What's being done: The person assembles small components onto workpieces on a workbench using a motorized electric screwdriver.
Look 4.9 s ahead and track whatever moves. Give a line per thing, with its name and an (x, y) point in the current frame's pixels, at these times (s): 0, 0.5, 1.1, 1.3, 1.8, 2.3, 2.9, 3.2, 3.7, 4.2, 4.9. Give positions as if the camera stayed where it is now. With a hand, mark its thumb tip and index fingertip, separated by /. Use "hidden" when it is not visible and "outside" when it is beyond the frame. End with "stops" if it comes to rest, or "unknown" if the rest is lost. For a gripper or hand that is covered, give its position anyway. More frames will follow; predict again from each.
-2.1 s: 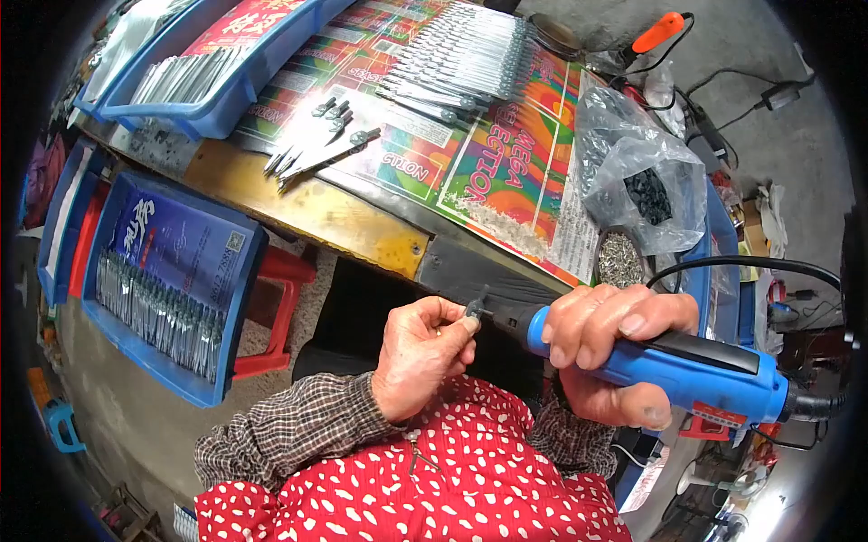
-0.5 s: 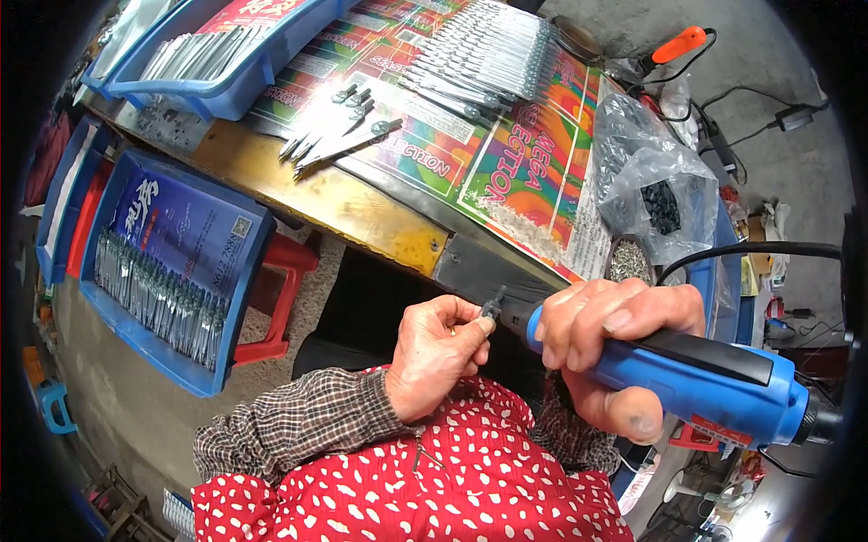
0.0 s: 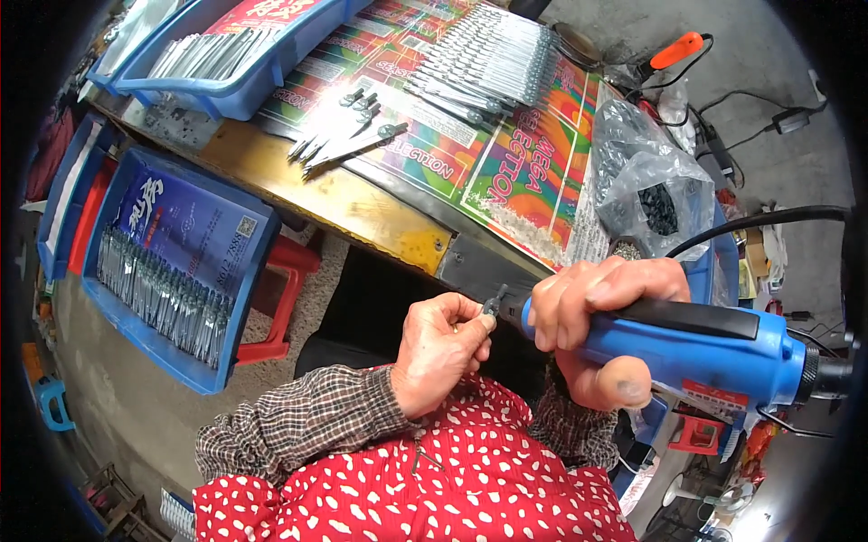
blue electric screwdriver: (667, 346) (686, 359) (687, 336) (685, 330) (674, 319) (673, 320) (676, 308) (676, 308) (674, 306) (676, 293) (671, 286)
bunch of metal drawing compasses: (343, 133) (343, 133) (343, 133) (355, 122) (357, 117) (393, 112) (411, 108) (405, 71) (319, 140) (134, 240) (135, 268)
left hand: (492, 316)/(489, 327) (486, 321)/(487, 323) (358, 159)/(353, 134) (373, 146)/(335, 109) (375, 140)/(336, 109) (407, 135)/(373, 111) (402, 127)/(389, 108) (422, 87)/(402, 50) (344, 156)/(329, 137) (147, 248)/(141, 239) (144, 277)/(135, 255)
right hand: (626, 434)/(608, 294) (635, 425)/(659, 311) (664, 358)/(663, 287) (663, 349)/(658, 284) (666, 335)/(652, 278) (682, 327)/(661, 274) (675, 309)/(668, 254) (676, 311)/(670, 254) (676, 307)/(669, 251) (677, 286)/(662, 248) (672, 277)/(663, 241)

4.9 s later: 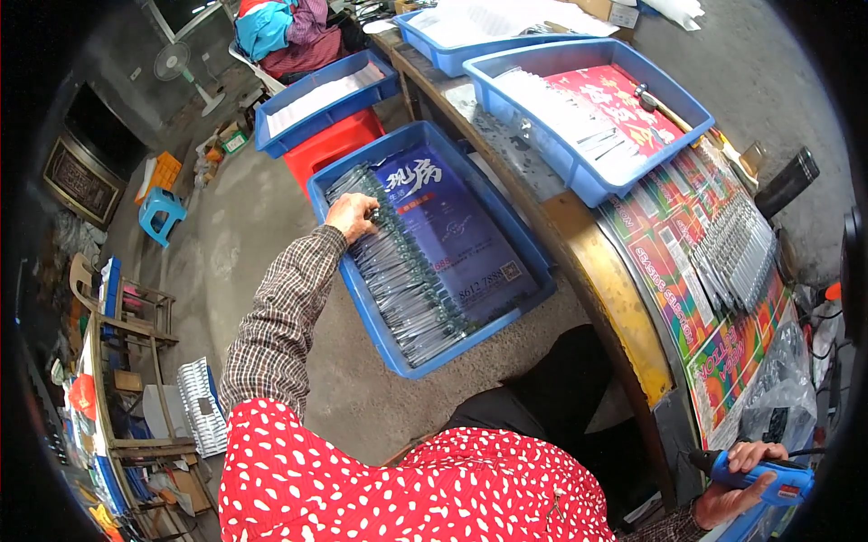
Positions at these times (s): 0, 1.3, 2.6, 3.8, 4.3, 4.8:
blue electric screwdriver: (759, 477) (758, 480) (758, 492) (766, 498) (774, 480) (773, 481)
bunch of metal drawing compasses: (366, 215) (360, 198) hidden hidden hidden hidden
metal drawing compass with dark head: hidden hidden (714, 296) (710, 312) (726, 346) (723, 388)
left hand: (373, 230)/(374, 207) (361, 207)/(370, 191) (663, 291)/(671, 290) (692, 307)/(697, 300) (709, 343)/(720, 335) (703, 389)/(717, 383)
right hand: (765, 470)/(771, 447) (764, 473)/(772, 448) (755, 489)/(756, 463) (767, 497)/(768, 471) (780, 463)/(781, 451) (780, 466)/(781, 454)

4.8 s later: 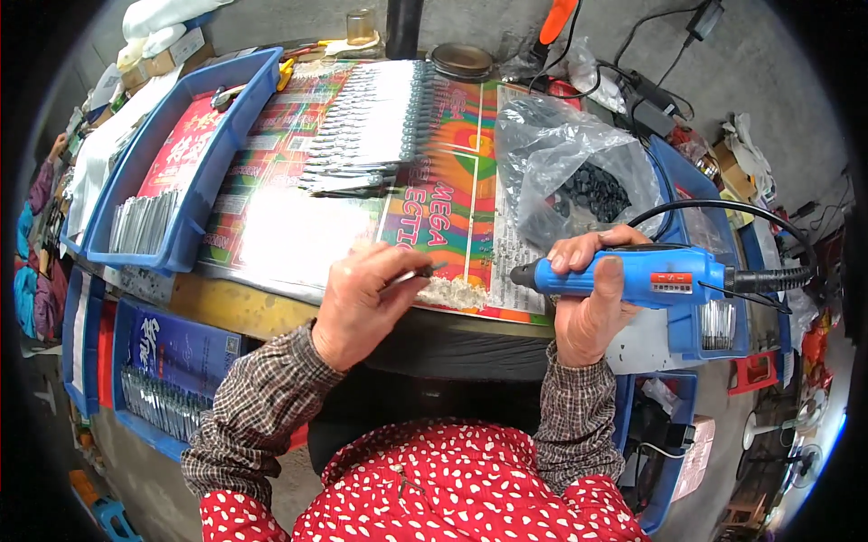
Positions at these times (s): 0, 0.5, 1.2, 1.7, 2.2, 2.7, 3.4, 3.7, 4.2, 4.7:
blue electric screwdriver: (628, 275) (630, 302) (628, 320) (628, 320) (641, 324) stops
metal drawing compass with dark head: (412, 274) (441, 320) (451, 323) (456, 321) (442, 325) (441, 331) (444, 327) (447, 325) (448, 326) (446, 332)
left hand: (417, 282)/(423, 262) (441, 341)/(454, 324) (441, 335)/(448, 320) (441, 331)/(455, 310) (440, 337)/(455, 318) (441, 343)/(456, 328) stops
right hand: (610, 259)/(609, 232) (660, 315)/(626, 258) (689, 351)/(633, 277) (674, 343)/(626, 275) (694, 349)/(643, 280) (689, 347)/(643, 280) (681, 338)/(636, 279) (683, 336)/(635, 278) (670, 343)/(633, 282) unknown

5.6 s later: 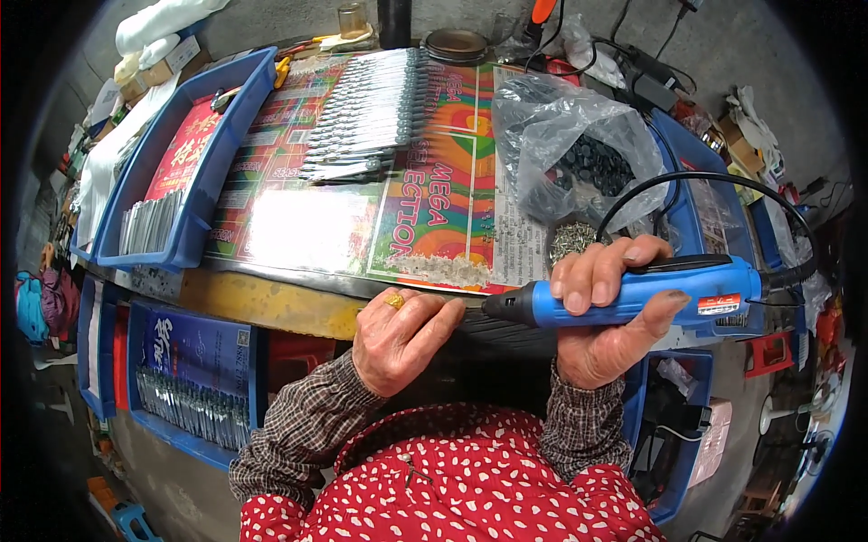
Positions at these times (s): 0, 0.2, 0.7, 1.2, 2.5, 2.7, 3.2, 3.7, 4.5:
left hand: (445, 320)/(454, 299) (442, 321)/(454, 303) (442, 322)/(444, 310) (444, 317)/(453, 303) (438, 329)/(449, 313) (439, 329)/(449, 314) (440, 326)/(448, 316) stops

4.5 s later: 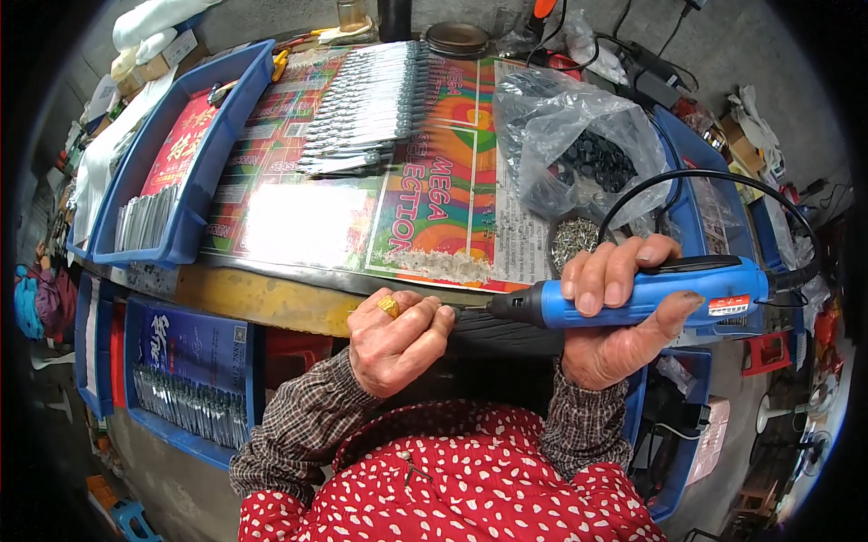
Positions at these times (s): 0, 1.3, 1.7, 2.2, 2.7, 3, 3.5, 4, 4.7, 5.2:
blue electric screwdriver: hidden (651, 318) (610, 347) (567, 386) (553, 389) (546, 389) (536, 384) (509, 382) (508, 390) (489, 391)
metal drawing compass with dark head: (446, 310) (413, 319) (405, 350) (417, 356) (425, 355) (429, 347) (431, 344) stops
left hand: (442, 319)/(444, 314) (414, 333)/(418, 312) (405, 361)/(412, 340) (419, 366)/(425, 358) (428, 364)/(433, 361) (429, 355)/(434, 360) (431, 352)/(436, 361) stops

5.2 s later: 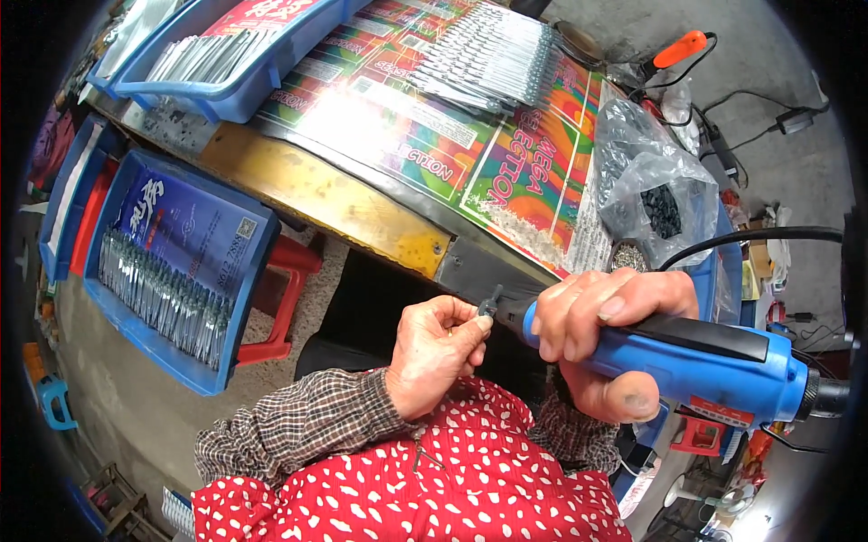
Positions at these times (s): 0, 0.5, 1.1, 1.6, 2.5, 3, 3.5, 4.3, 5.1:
blue electric screwdriver: (667, 358) (667, 343) (700, 348) (709, 332) (708, 318) (707, 302) (697, 273) stops
metal drawing compass with dark head: (487, 309) (485, 311) (462, 301) (362, 129) (343, 123) stops
metal drawing compass with dark head: hidden hidden hidden (463, 108) (481, 107) (481, 110) (503, 131) (535, 241) (543, 247)
left hand: (489, 318)/(484, 326) (489, 317)/(484, 327) (458, 310)/(465, 296) (348, 140)/(349, 129) (471, 115)/(469, 102) (472, 115)/(465, 102) (503, 143)/(506, 123) (519, 246)/(545, 234) (526, 250)/(536, 242)
right hand: (579, 436)/(624, 305) (628, 411)/(603, 280) (674, 392)/(673, 296) (681, 347)/(678, 289) (691, 324)/(684, 279) (692, 287)/(688, 259) (694, 253)/(687, 235) (682, 249)/(688, 237) (684, 251)/(688, 235)

